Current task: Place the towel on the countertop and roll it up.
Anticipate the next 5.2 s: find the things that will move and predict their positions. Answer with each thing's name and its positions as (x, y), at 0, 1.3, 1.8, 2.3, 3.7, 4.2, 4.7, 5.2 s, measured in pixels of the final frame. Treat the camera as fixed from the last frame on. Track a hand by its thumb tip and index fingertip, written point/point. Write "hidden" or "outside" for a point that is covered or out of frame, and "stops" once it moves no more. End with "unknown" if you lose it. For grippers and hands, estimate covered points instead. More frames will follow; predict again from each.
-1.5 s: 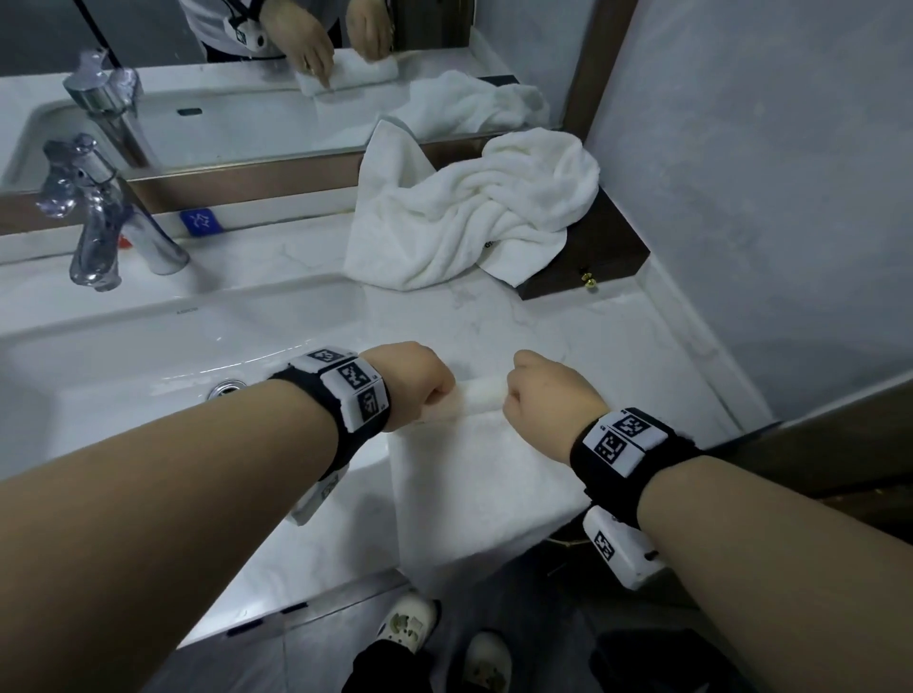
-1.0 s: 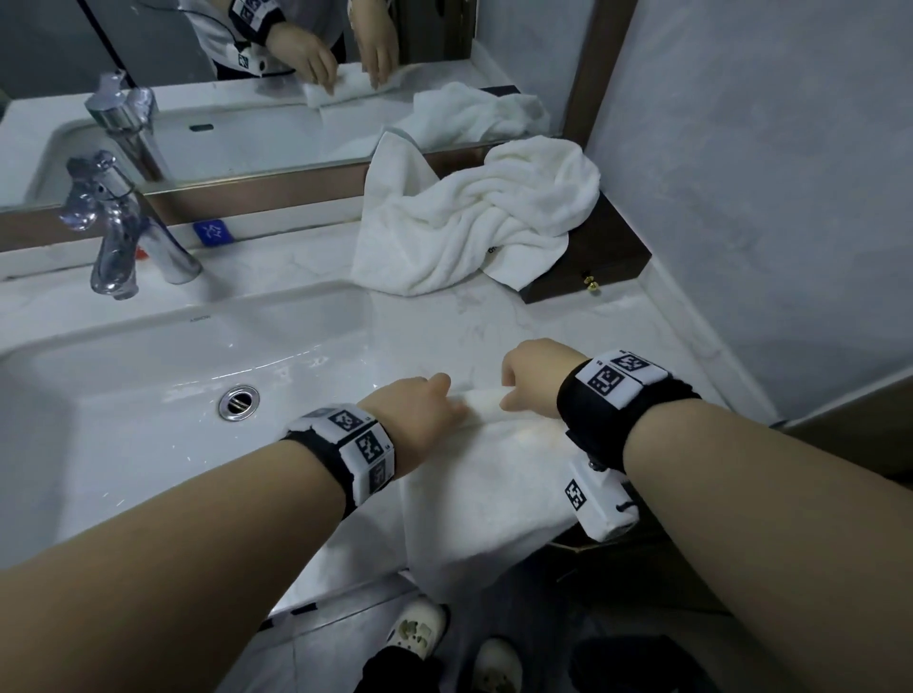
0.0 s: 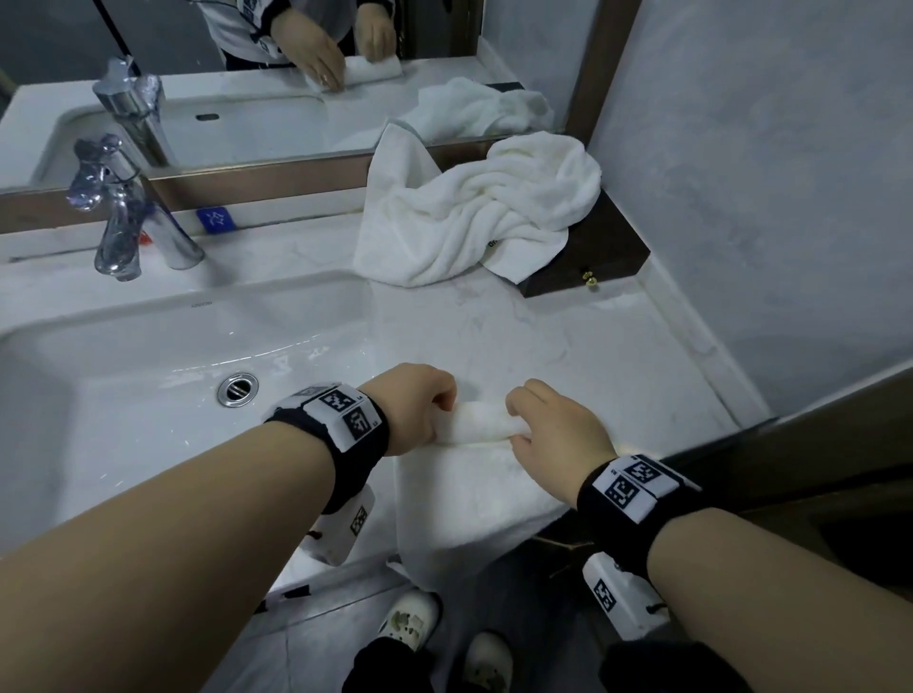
white towel: (474, 474) (479, 488) (485, 479) (475, 449) (488, 438) (486, 444) (491, 456) (492, 464)
left hand: (430, 428)/(445, 409) (446, 457)/(456, 426) (439, 440)/(462, 414) (436, 393)/(449, 365) (426, 410)/(472, 352) (445, 382)/(477, 361) (449, 408)/(459, 388) (445, 419)/(464, 404)
right hand: (518, 432)/(511, 416) (527, 444)/(494, 436) (510, 429)/(499, 406) (515, 377)/(501, 386) (507, 361)/(505, 331) (511, 397)/(511, 369) (517, 413)/(517, 387) (510, 416)/(507, 380)

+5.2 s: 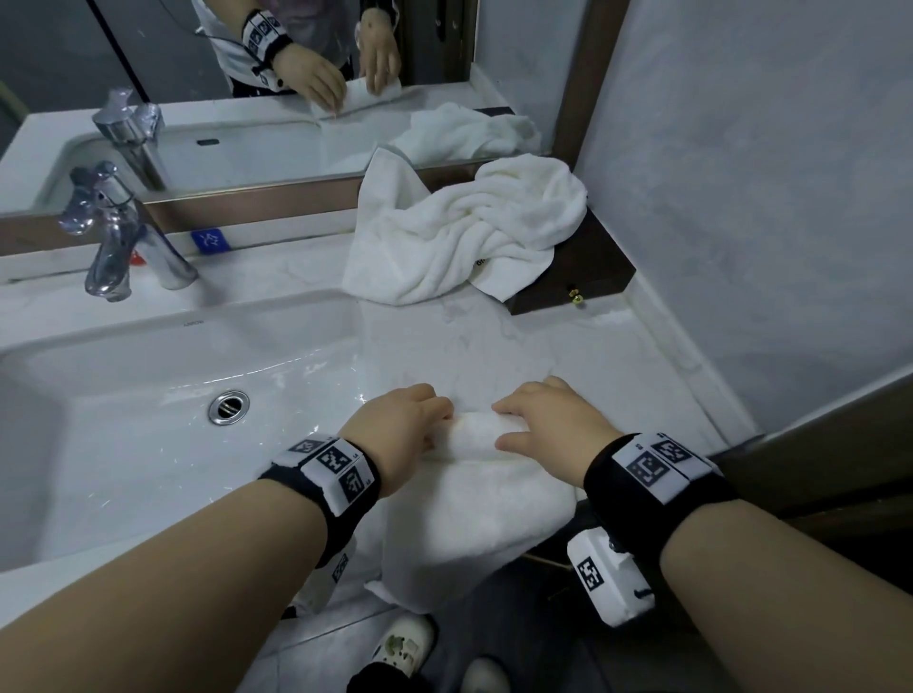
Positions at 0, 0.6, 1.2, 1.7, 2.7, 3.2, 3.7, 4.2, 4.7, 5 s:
white towel: (475, 483) (475, 493) (479, 472) (494, 470) (491, 486) (484, 483) (483, 471) (474, 464) stops
left hand: (429, 437)/(448, 421) (434, 466)/(434, 450) (452, 437)/(453, 411) (456, 435)/(457, 406) (456, 465)/(461, 443) (472, 455)/(461, 423) (452, 437)/(453, 400) (431, 399)/(453, 371) (432, 386)/(452, 361) (459, 385)/(469, 342)
right hand: (493, 434)/(491, 397) (506, 460)/(504, 421) (525, 426)/(513, 412) (552, 392)/(546, 363) (507, 456)/(494, 417) (508, 447)/(505, 429) (493, 442)/(494, 403) (493, 397)/(495, 390) (490, 385)/(496, 366) (503, 378)/(489, 363)

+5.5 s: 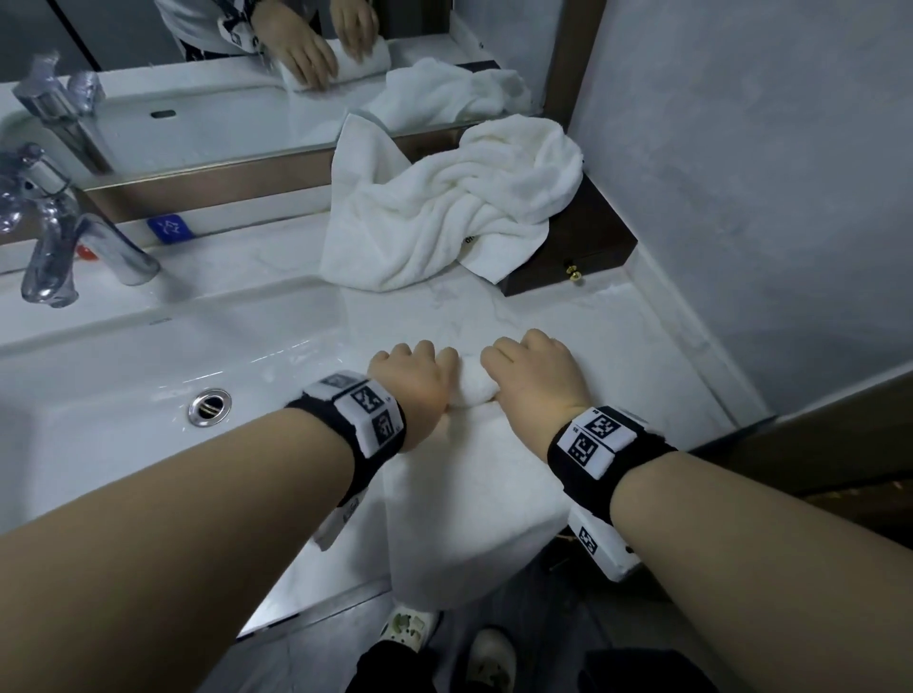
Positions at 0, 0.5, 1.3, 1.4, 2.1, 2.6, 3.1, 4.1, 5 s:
white towel: (472, 454) (479, 454) (471, 470) (469, 469) (472, 458) (474, 455) (471, 461) (476, 446) (487, 466)
left hand: (429, 401)/(436, 367) (427, 412)/(440, 378) (446, 408)/(450, 382) (448, 417)/(448, 390) (435, 416)/(436, 374) (420, 446)/(449, 372) (453, 429)/(451, 384) (435, 393)/(448, 354) (410, 478)/(463, 396)
right hand: (515, 389)/(495, 373) (498, 391)/(490, 370) (489, 420)/(499, 392) (493, 419)/(499, 394) (489, 402)/(489, 362) (492, 432)/(498, 395) (495, 425)/(505, 400) (502, 382)/(507, 369) (506, 431)/(504, 403)

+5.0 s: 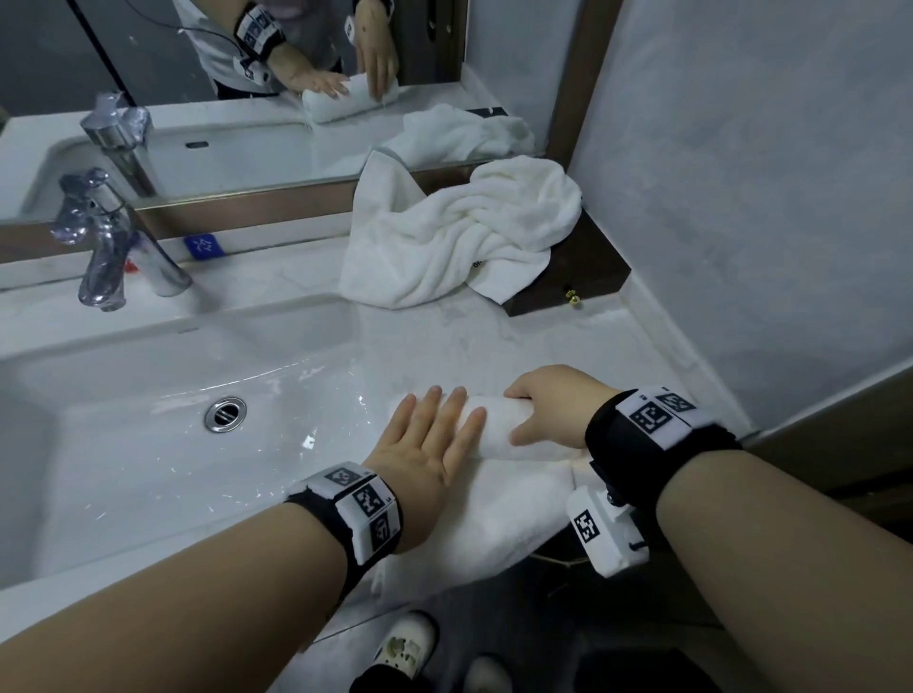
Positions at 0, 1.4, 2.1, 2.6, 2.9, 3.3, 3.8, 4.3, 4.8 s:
white towel: (492, 469) (477, 447) (475, 460) (467, 473) (469, 466) (479, 434) (480, 411) stops
left hand: (420, 478)/(472, 401) (442, 416)/(452, 377) (401, 440)/(449, 388) (430, 449)/(439, 407) (437, 458)/(438, 428) (444, 433)/(446, 400) (445, 412)/(446, 363) (422, 413)/(397, 363) (425, 434)/(423, 436)
right hand: (509, 436)/(508, 412) (501, 424)/(507, 390) (502, 434)/(512, 379) (504, 476)/(519, 430) (512, 452)/(510, 422) (518, 429)/(519, 401) (517, 413)/(522, 386) (492, 392)/(512, 362) (492, 391)/(511, 360)

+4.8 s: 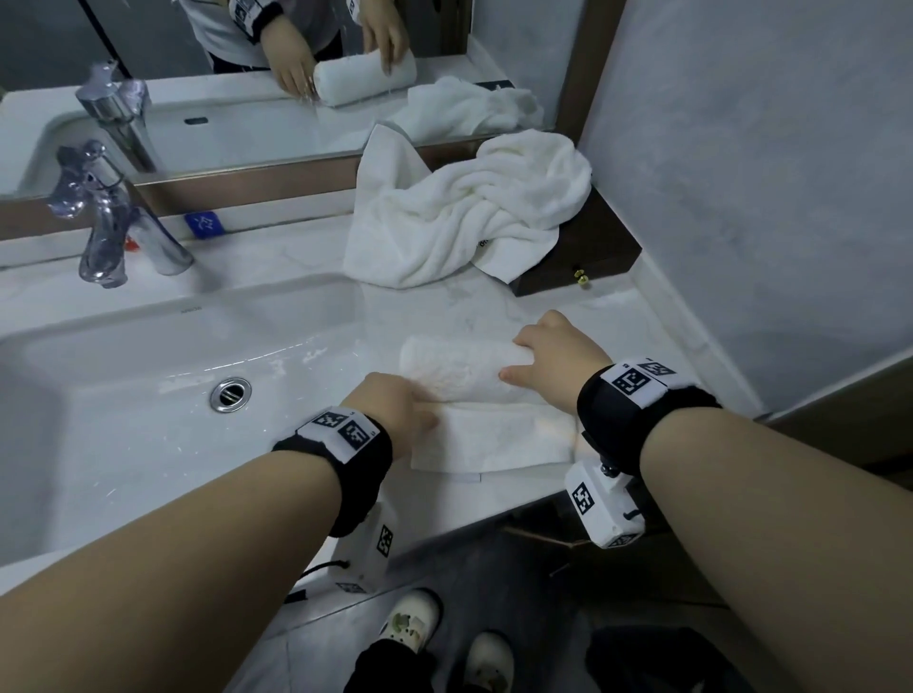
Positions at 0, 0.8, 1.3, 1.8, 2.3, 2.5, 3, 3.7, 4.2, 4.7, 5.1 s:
white towel: (482, 390) (481, 389) (471, 393) (486, 400) (489, 405) (488, 412) (485, 421) (497, 395) (486, 410) (493, 406) (559, 393)
left hand: (431, 415)/(429, 416) (402, 409)/(395, 419) (397, 409)/(393, 416) (442, 414)/(443, 333) (451, 423)/(452, 382) (443, 427)/(456, 372) (465, 456)/(468, 383) (465, 406)/(474, 363) (458, 422)/(478, 382) (466, 408)/(484, 383) (546, 370)/(581, 359)
right hand: (498, 371)/(517, 341) (498, 385)/(517, 346) (498, 398)/(526, 374) (516, 422)/(521, 379) (500, 418)/(522, 390) (495, 439)/(512, 378) (487, 456)/(511, 407) (487, 416)/(517, 382) (476, 441)/(505, 394) (486, 429)/(513, 380) (542, 435)/(586, 390)

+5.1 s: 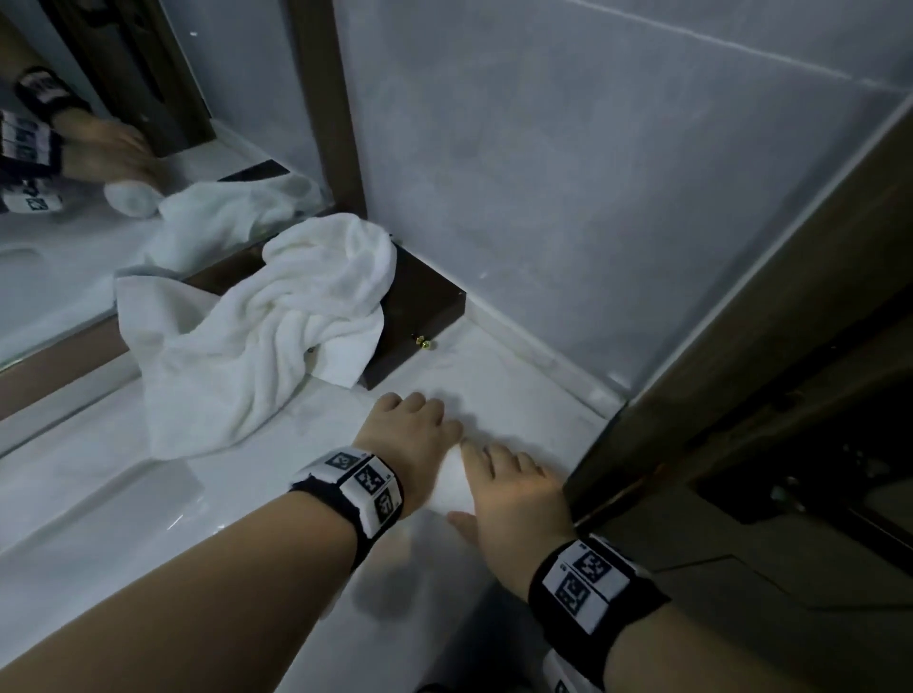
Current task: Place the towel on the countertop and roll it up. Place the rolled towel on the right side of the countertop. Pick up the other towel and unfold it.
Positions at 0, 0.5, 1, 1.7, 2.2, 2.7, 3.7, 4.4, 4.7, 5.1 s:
white towel: (451, 481) (499, 395) (496, 355) (501, 349) (491, 348) stops
white towel: (257, 336) (257, 336) (257, 336) (257, 336) (257, 336) (254, 330) (205, 328) outside hidden hidden
left hand: (429, 464)/(457, 432) (377, 442)/(377, 392) (335, 441)/(342, 415) (311, 423)/(314, 410) (202, 465)/(206, 454) (109, 457)/(115, 447) (120, 413)/(132, 403) (403, 454)/(426, 422) (692, 635)/(713, 610) outside
right hand: (453, 535)/(475, 462) (497, 423)/(529, 386) (491, 382)/(523, 348) (494, 395)/(529, 336) (377, 391)/(382, 314) (343, 346)/(325, 306) (333, 272)/(361, 281) outside outside unknown

